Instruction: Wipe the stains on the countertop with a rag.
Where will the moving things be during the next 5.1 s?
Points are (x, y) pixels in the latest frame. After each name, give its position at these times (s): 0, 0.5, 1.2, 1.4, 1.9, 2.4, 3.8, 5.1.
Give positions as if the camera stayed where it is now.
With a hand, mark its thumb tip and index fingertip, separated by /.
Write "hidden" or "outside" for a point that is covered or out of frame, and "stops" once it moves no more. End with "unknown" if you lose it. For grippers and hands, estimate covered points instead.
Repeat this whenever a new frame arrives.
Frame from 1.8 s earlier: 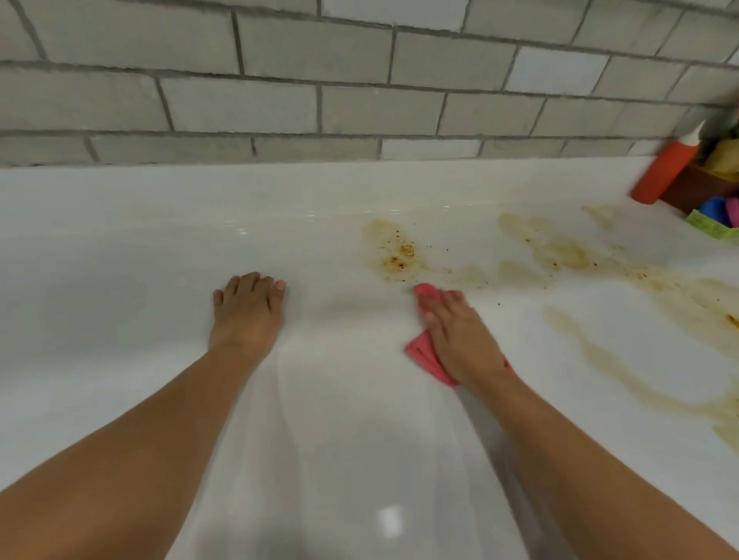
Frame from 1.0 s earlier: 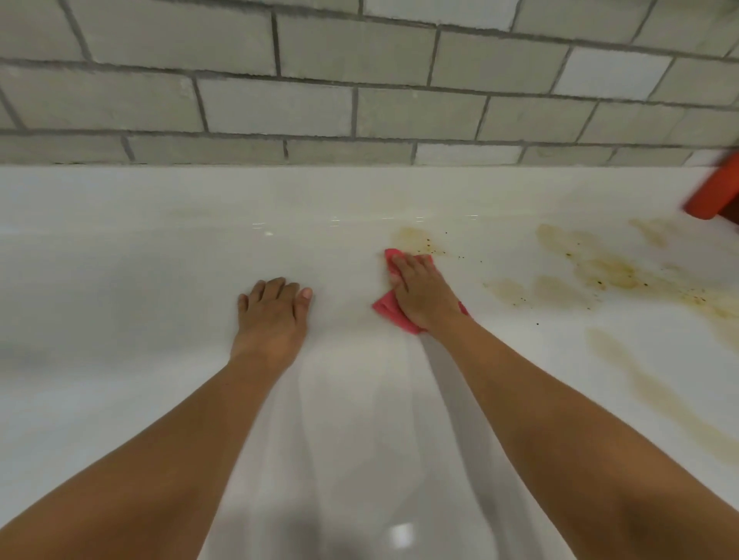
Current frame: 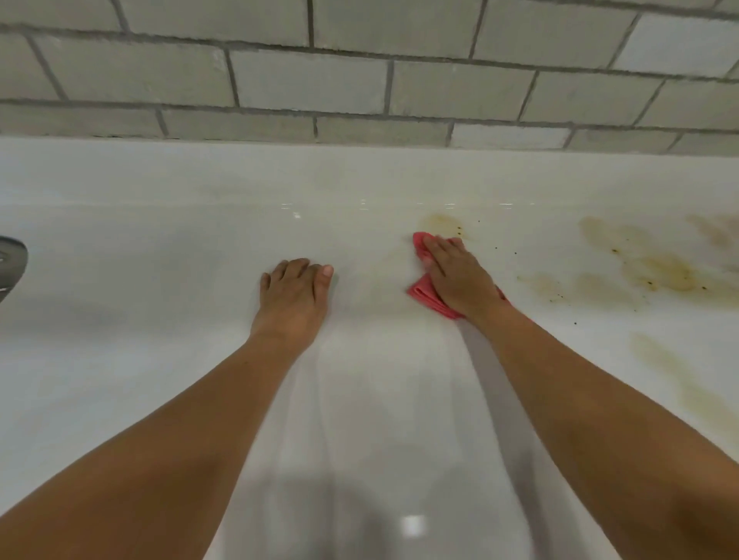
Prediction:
pink rag: (446, 283) (411, 421) (357, 423) (365, 443) (346, 316) (196, 354) (326, 330) (398, 225)
left hand: (322, 268)/(317, 265) (308, 256)/(309, 249) (385, 435)/(354, 389) (414, 507)/(427, 409) (369, 317)/(376, 293) (207, 336)/(223, 310) (336, 321)/(326, 291) (406, 215)/(411, 201)
right hand: (426, 255)/(426, 237) (375, 398)/(363, 347) (514, 386)/(499, 355) (514, 385)/(499, 355) (517, 384)/(501, 354) (517, 388)/(500, 356) (599, 406)/(588, 391) (541, 352)/(595, 342)

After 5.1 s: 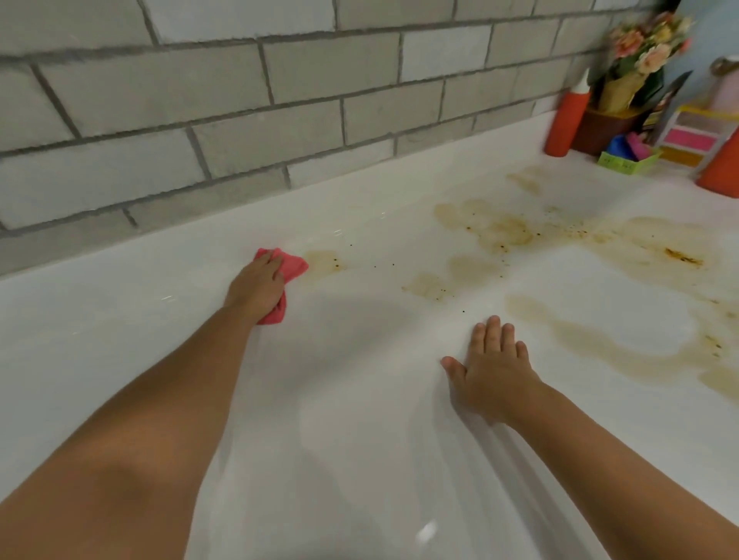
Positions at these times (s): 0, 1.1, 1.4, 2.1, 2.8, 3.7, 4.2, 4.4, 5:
pink rag: (275, 279) (321, 273) (358, 254) (267, 289) (400, 320) (360, 325) (573, 474) (451, 401) (438, 482)
left hand: (278, 268)/(278, 251) (326, 260)/(332, 241) (363, 243)/(365, 226) (268, 276)/(275, 257) (403, 306)/(410, 282) (367, 313)/(361, 289) (610, 469)/(580, 401) (467, 389)/(455, 351) (449, 466)/(423, 415)

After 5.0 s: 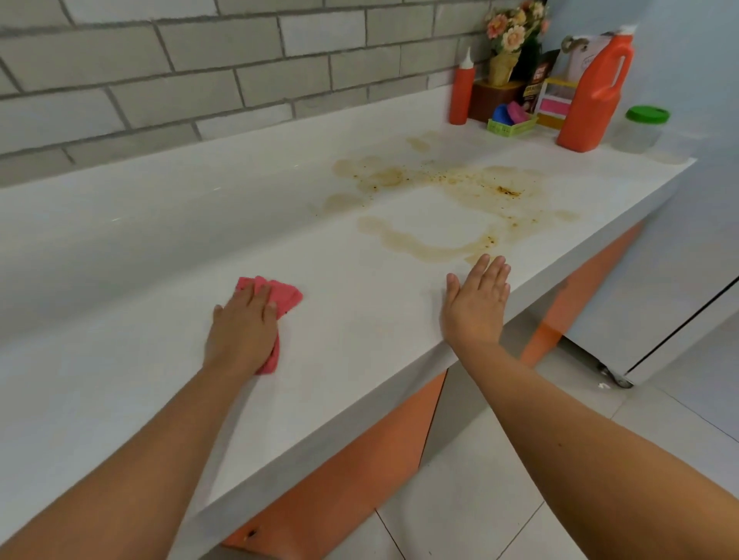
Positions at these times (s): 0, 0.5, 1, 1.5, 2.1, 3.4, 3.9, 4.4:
pink rag: (264, 314) (332, 314) (420, 305) (405, 298) (409, 302) (436, 243) (430, 254) (404, 285)
left hand: (266, 298)/(261, 277) (335, 296)/(332, 273) (431, 291)/(435, 267) (416, 286)/(417, 261) (420, 285)/(409, 264) (444, 236)/(437, 218) (440, 240)/(425, 225) (413, 268)/(397, 249)
right hand: (455, 275)/(491, 256) (526, 260)/(547, 249) (529, 269)/(546, 253) (527, 268)/(545, 253) (523, 267)/(545, 249) (540, 257)/(547, 239) stops

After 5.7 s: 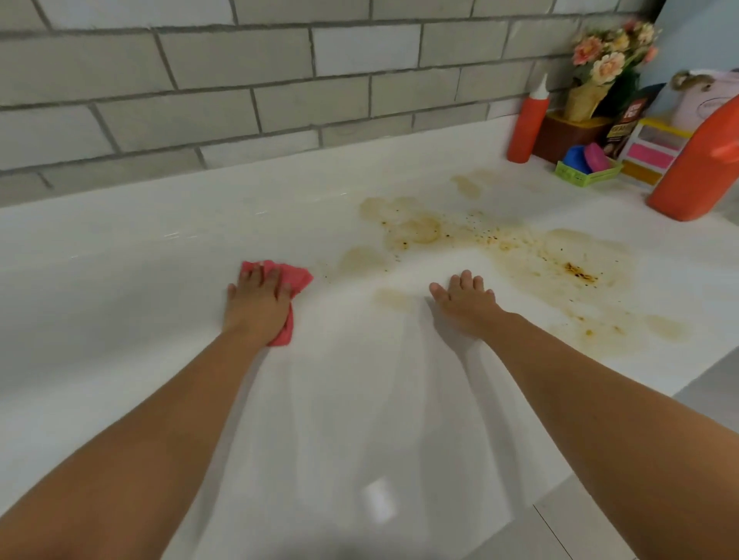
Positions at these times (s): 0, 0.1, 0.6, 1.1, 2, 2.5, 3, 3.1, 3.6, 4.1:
pink rag: (275, 294) (278, 272) (322, 298) (378, 311) (309, 249) (327, 214) (235, 250) (234, 242) (391, 302) (364, 278)
left hand: (280, 284)/(272, 269) (286, 262)/(276, 249) (330, 286)/(331, 266) (390, 299)/(396, 271) (315, 238)/(315, 224) (334, 204)/(333, 194) (240, 239)/(238, 227) (237, 230)/(233, 221) (401, 293)/(407, 268) (373, 268)/(364, 253)
right hand: (440, 287)/(456, 279) (436, 287)/(453, 278) (439, 288)/(455, 278) (454, 291)/(450, 274) (461, 294)/(461, 269) (441, 283)/(456, 271) (438, 288)/(456, 272) (438, 288)/(455, 272) (445, 283)/(453, 274) (528, 306)/(515, 291)

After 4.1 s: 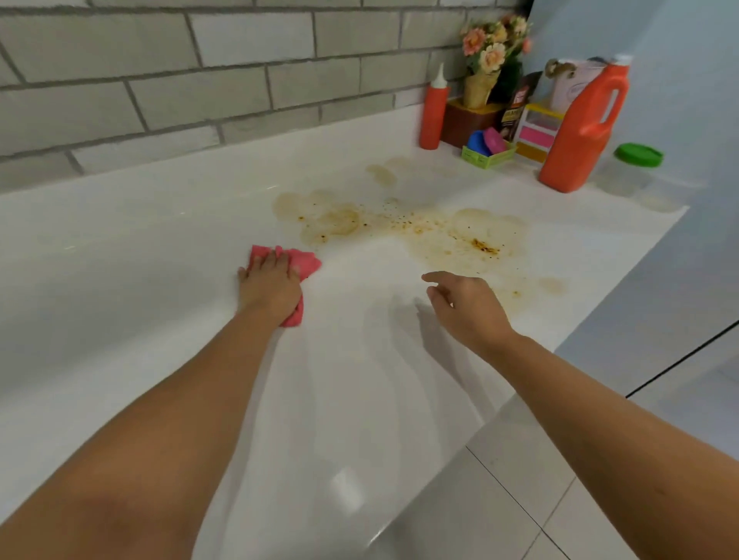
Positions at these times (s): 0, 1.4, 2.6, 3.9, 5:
pink rag: (283, 276) (389, 329) (330, 367) (478, 360) (556, 337)
left hand: (290, 265)/(280, 250) (401, 315)/(382, 295) (341, 352)/(322, 322) (489, 345)/(465, 313) (573, 322)/(549, 293)
right hand: (435, 283)/(423, 270) (535, 341)/(537, 316) (533, 335)/(539, 314) (590, 282)/(583, 279) (599, 279)/(583, 267)

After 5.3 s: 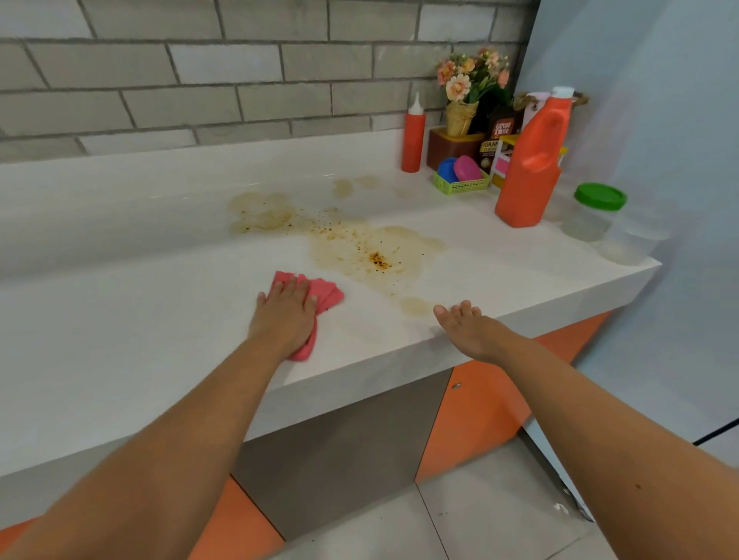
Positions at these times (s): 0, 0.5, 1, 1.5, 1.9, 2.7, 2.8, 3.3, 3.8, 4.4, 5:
pink rag: (303, 307) (251, 356) (340, 328) (349, 323) (400, 314) (374, 330) (422, 317) (384, 322) (432, 297) (447, 261) (427, 245)
left hand: (310, 292)/(304, 275) (257, 340)/(251, 315) (350, 310)/(343, 291) (266, 298)/(271, 290) (276, 294)/(282, 294) (277, 292)/(284, 299) (277, 293)/(284, 301) (291, 278)/(281, 274) (297, 283)/(275, 276) stops
right hand: (441, 310)/(454, 303) (430, 318)/(455, 304) (430, 320)/(459, 306) (290, 323)/(310, 297) (354, 305)/(364, 282) (352, 330)/(343, 301) (402, 316)/(391, 288) (357, 327)/(341, 302) (403, 295)/(397, 267) (428, 258)/(419, 237) (406, 243)/(402, 228)

